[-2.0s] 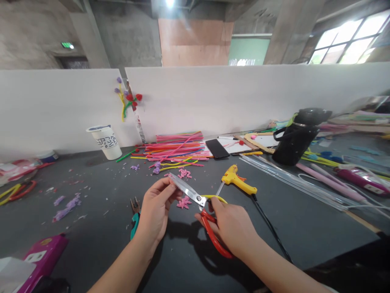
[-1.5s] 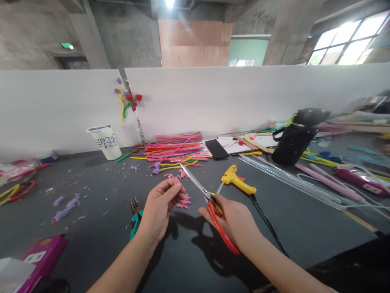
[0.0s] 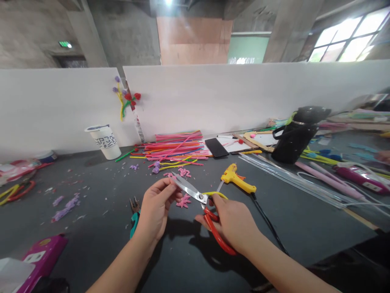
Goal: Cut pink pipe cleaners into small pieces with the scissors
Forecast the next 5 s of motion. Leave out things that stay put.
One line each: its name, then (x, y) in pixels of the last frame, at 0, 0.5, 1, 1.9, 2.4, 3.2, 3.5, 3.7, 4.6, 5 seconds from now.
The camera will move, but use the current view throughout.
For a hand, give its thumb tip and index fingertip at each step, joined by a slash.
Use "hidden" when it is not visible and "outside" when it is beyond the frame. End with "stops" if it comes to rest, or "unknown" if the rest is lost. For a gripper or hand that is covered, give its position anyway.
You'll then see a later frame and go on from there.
scissors with red and yellow handles: (204, 199) (202, 200) (202, 200) (213, 193) (220, 181) (210, 191) (206, 199) (205, 202) (202, 201) (205, 201)
small pink pipe cleaner piece: (174, 180) (173, 179) (172, 180) (190, 190) (203, 207) (201, 208) (180, 183) (176, 181) (171, 178) (172, 179)
left hand: (177, 184)/(178, 187) (177, 184)/(177, 187) (178, 184)/(178, 186) (193, 194)/(195, 196) (206, 210)/(206, 214) (205, 207)/(203, 209) (187, 190)/(187, 192) (181, 186)/(182, 186) (176, 183)/(176, 186) (176, 183)/(176, 184)
right hand: (200, 215)/(211, 207) (199, 212)/(211, 208) (199, 213)/(212, 210) (204, 203)/(213, 210) (208, 191)/(213, 203) (200, 200)/(204, 205) (200, 213)/(208, 205) (201, 219)/(210, 209) (200, 212)/(211, 210) (201, 211)/(211, 213)

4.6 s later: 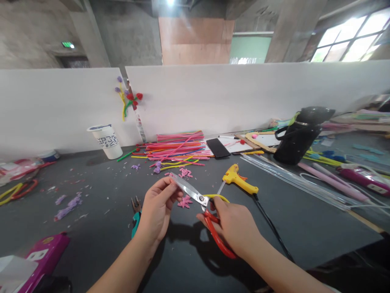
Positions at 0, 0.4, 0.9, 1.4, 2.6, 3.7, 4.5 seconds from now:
scissors with red and yellow handles: (204, 201) (207, 201) (206, 203) (206, 202) (215, 185) (205, 202) (205, 203)
small pink pipe cleaner piece: (172, 178) (174, 179) (177, 181) (177, 182) (205, 207) (178, 180) (174, 179)
left hand: (178, 183)/(178, 186) (178, 183)/(178, 184) (181, 185)/(181, 187) (180, 185)/(180, 187) (207, 210)/(210, 216) (183, 186)/(183, 190) (180, 183)/(179, 186)
right hand: (202, 213)/(213, 211) (203, 211)/(213, 213) (204, 215)/(212, 213) (203, 217)/(213, 215) (205, 199)/(207, 206) (200, 219)/(211, 212) (199, 215)/(210, 214)

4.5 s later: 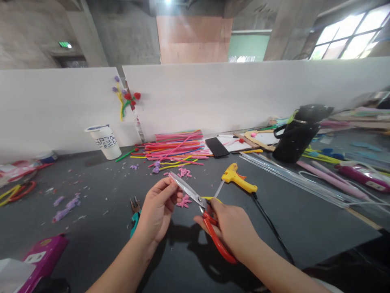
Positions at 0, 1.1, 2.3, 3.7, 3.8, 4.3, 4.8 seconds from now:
scissors with red and yellow handles: (204, 203) (213, 192) (206, 190) (205, 190) (205, 191) (201, 197) (201, 199)
small pink pipe cleaner piece: (172, 179) (180, 198) hidden hidden hidden hidden hidden
small pink pipe cleaner piece: hidden hidden hidden (200, 205) (200, 205) (174, 179) (171, 178)
left hand: (178, 183)/(178, 186) (178, 194)/(177, 202) (169, 171)/(170, 172) (201, 207)/(200, 206) (202, 209)/(202, 208) (179, 185)/(178, 186) (175, 182)/(175, 182)
right hand: (198, 215)/(209, 213) (207, 200)/(218, 202) (204, 199)/(212, 199) (204, 204)/(205, 205) (203, 204)/(205, 206) (200, 210)/(205, 205) (204, 213)/(207, 206)

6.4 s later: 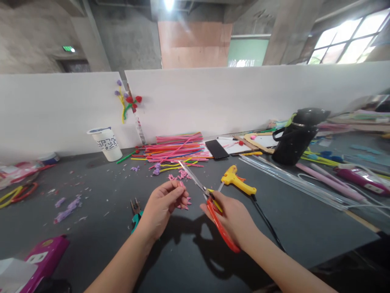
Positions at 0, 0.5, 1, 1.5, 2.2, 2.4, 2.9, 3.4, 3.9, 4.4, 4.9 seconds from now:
scissors with red and yellow handles: (207, 195) (210, 190) (206, 196) (202, 201) (202, 200) (201, 201) (209, 194) (212, 189) (209, 193) (202, 202) (201, 201)
small pink pipe cleaner piece: (181, 185) (201, 207) (193, 196) (173, 179) (172, 179) (172, 180) (183, 186) (202, 208) (200, 209) (173, 179) (172, 179)
left hand: (185, 188)/(186, 191) (203, 210)/(204, 213) (196, 200)/(196, 201) (178, 185)/(178, 186) (178, 186)/(177, 188) (177, 186)/(177, 186) (187, 189)/(188, 194) (203, 209)/(203, 212) (200, 210)/(202, 210) (177, 185)/(176, 186) (176, 184)/(176, 185)

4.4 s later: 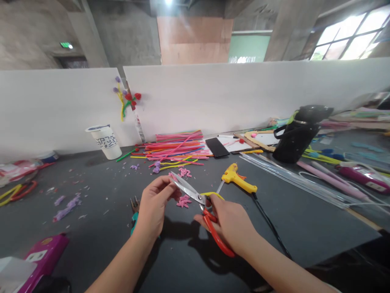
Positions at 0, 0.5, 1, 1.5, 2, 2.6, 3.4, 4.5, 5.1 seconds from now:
scissors with red and yellow handles: (202, 200) (201, 199) (200, 199) (209, 194) (213, 187) (210, 191) (202, 200) (206, 197) (205, 198)
small pink pipe cleaner piece: (172, 177) (172, 178) (171, 178) (175, 178) (199, 202) (197, 201) (172, 178) (174, 179) (178, 182)
left hand: (177, 183)/(175, 185) (176, 183)/(176, 183) (175, 182)/(177, 182) (179, 182)/(180, 185) (203, 205)/(203, 210) (199, 203)/(198, 204) (178, 186)/(179, 186) (178, 183)/(178, 185) (182, 186)/(183, 189)
right hand: (198, 216)/(208, 208) (200, 210)/(209, 208) (199, 210)/(209, 209) (203, 205)/(212, 206) (200, 199)/(202, 201) (200, 203)/(204, 204) (198, 213)/(209, 209) (202, 206)/(215, 208) (199, 214)/(209, 206)

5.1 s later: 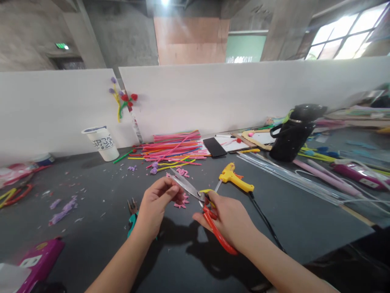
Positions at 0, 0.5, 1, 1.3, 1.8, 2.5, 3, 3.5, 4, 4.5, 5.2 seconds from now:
scissors with red and yellow handles: (202, 198) (202, 200) (203, 201) (203, 201) (207, 206) (205, 206) (213, 191) (207, 189) (205, 191) (204, 199) (200, 200)
small pink pipe cleaner piece: (174, 183) (171, 179) (172, 179) (172, 180) (175, 180) (173, 181) (188, 193) (200, 207) (197, 206) (175, 182) (168, 178)
left hand: (179, 187)/(180, 190) (175, 185)/(176, 185) (176, 185)/(177, 186) (176, 186)/(176, 187) (177, 185)/(177, 187) (176, 184)/(176, 187) (190, 194)/(192, 200) (199, 205)/(202, 210) (198, 206)/(198, 207) (179, 186)/(179, 190) (171, 182)/(173, 185)
right hand: (196, 215)/(206, 206) (200, 214)/(210, 210) (200, 215)/(212, 213) (198, 216)/(211, 214) (201, 218)/(219, 220) (200, 218)/(219, 221) (203, 201)/(208, 203) (199, 203)/(202, 205) (196, 201)/(201, 204) (198, 213)/(208, 207) (197, 213)/(207, 210)

